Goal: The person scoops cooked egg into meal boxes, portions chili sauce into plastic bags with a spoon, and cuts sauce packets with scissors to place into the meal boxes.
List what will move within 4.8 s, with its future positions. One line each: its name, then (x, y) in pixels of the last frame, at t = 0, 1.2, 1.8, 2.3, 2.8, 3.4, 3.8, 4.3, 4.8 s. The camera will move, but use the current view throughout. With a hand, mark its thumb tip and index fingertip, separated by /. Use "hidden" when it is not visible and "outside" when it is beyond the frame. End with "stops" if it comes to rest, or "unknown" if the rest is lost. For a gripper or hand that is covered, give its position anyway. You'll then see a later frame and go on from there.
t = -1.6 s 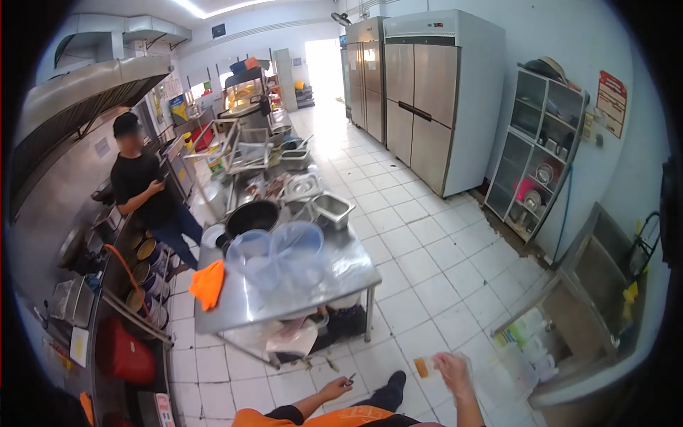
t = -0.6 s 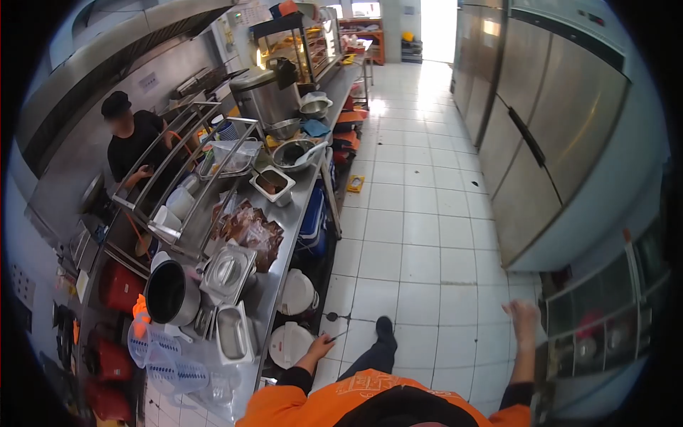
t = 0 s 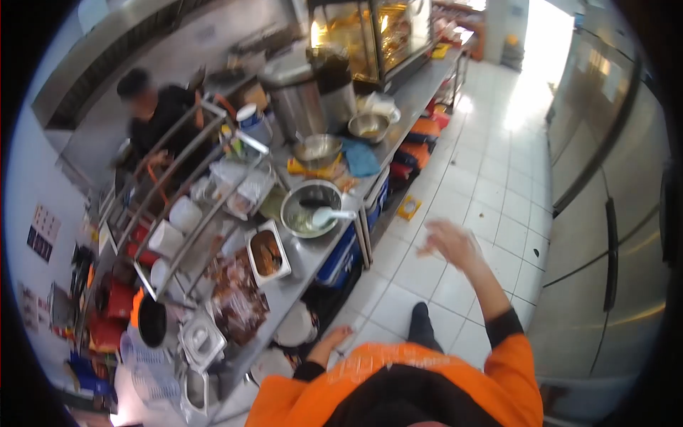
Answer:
black-handled scissors: hidden hidden hidden hidden hidden hidden (470, 75) (481, 69) (476, 45)
small clear bag of chili sauce: hidden (383, 108) (490, 66) (511, 65) (498, 42) (458, 31) (453, 21) (446, 27) (446, 27)
left hand: (353, 332)/(348, 333) (385, 241)/(386, 248) (440, 146)/(440, 150) (463, 106)/(461, 108) (468, 80)/(467, 82) (464, 78)/(466, 80) (471, 74)/(472, 76) (483, 68)/(484, 70) (476, 43)/(479, 45)
right hand: (432, 243)/(435, 243) (406, 83)/(398, 77) (494, 57)/(493, 55) (511, 59)/(511, 58) (498, 36)/(497, 33) (460, 23)/(459, 24) (454, 11)/(454, 11) (457, 25)/(454, 25) (453, 20)/(452, 20)

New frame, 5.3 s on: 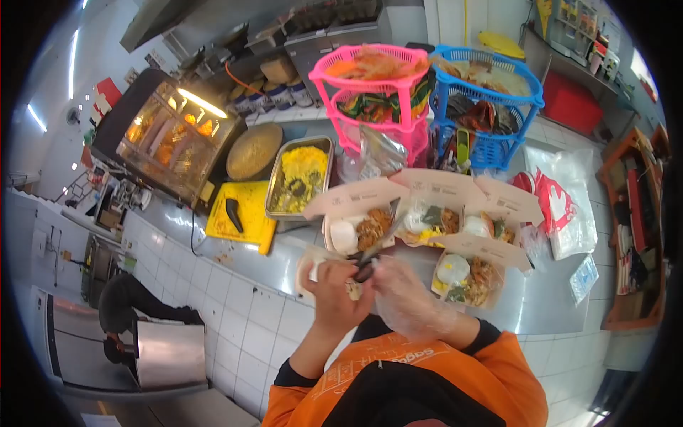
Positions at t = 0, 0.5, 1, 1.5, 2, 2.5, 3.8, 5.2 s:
black-handled scissors: (374, 253) (422, 221) (495, 246) (522, 236) (450, 118) (399, 81) (407, 86) (394, 85)
orange sauce packets: (374, 67) (374, 67) (387, 63) (386, 66) (391, 112) (389, 122) (387, 123) (382, 121)
left hand: (365, 280)/(352, 267) (383, 250)/(390, 241) (375, 51)/(373, 51) (374, 59)/(375, 54) (384, 113)/(383, 109) (372, 108)/(369, 98) (374, 109)/(373, 96) (369, 107)/(373, 94)
right hand: (378, 270)/(360, 273) (414, 231)/(410, 227) (487, 246)/(484, 244) (506, 237)/(507, 234) (443, 125)/(456, 136) (397, 88)/(401, 99) (412, 93)/(443, 89) (395, 94)/(420, 83)

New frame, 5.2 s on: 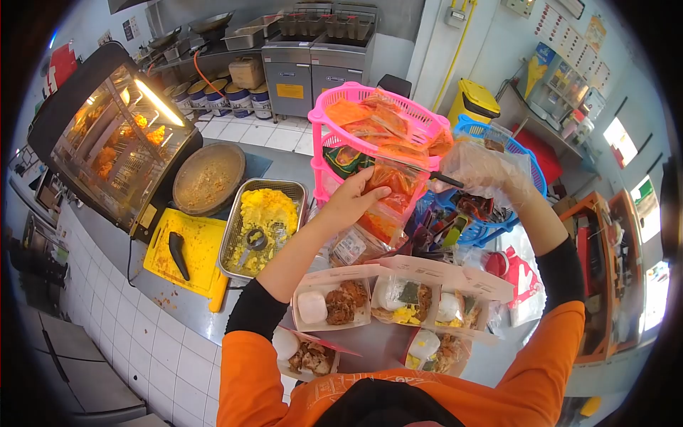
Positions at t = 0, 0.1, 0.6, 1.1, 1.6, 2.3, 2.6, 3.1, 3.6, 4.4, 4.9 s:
black-handled scissors: (431, 175) (430, 172) (431, 166) (446, 131) (480, 193) (333, 402) (325, 410) (304, 416) (291, 414) (305, 370) (391, 383)
orange sauce packets: (390, 201) (391, 200) (394, 199) (398, 197) (413, 242) (299, 299) (301, 311) (299, 323) (304, 335) (310, 338) (328, 321)
left hand: (389, 189)/(393, 170) (390, 189)/(395, 172) (394, 188)/(400, 172) (397, 183)/(401, 167) (389, 279)/(393, 238) (277, 305)/(308, 281) (281, 315)/(298, 282) (299, 330)/(293, 291) (310, 346)/(301, 302) (320, 352)/(324, 321) (324, 323)/(324, 315)
right hand: (435, 192)/(458, 180) (435, 190)/(449, 181) (439, 185)/(448, 176) (440, 147)/(454, 147) (436, 211)/(428, 200) (356, 424)/(379, 397) outside/(373, 402) (333, 422)/(357, 400) (324, 419)/(331, 398) (335, 377)/(337, 366) (413, 392)/(388, 374)

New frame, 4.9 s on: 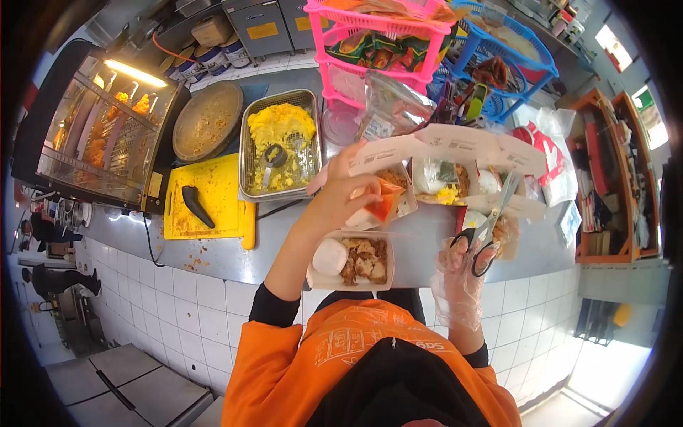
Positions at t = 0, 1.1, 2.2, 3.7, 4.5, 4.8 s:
black-handled scissors: (488, 226) (167, 249) (95, 217) stops
orange sauce packets: (382, 199) hidden hidden (389, 183) stops
long white order receipt: hidden (28, 193) (28, 193) (322, 257) (326, 224) (325, 234)
left hand: (377, 203)/(375, 193) (186, 345)/(176, 337) (49, 216)/(36, 211) (309, 254)/(326, 230) (309, 264)/(284, 209) (179, 286)/(153, 257)
right hand: (495, 256)/(460, 247) (145, 276)/(147, 272) (104, 246)/(107, 244) (324, 389)/(325, 385) (415, 320)/(414, 318) (365, 298)/(366, 296)

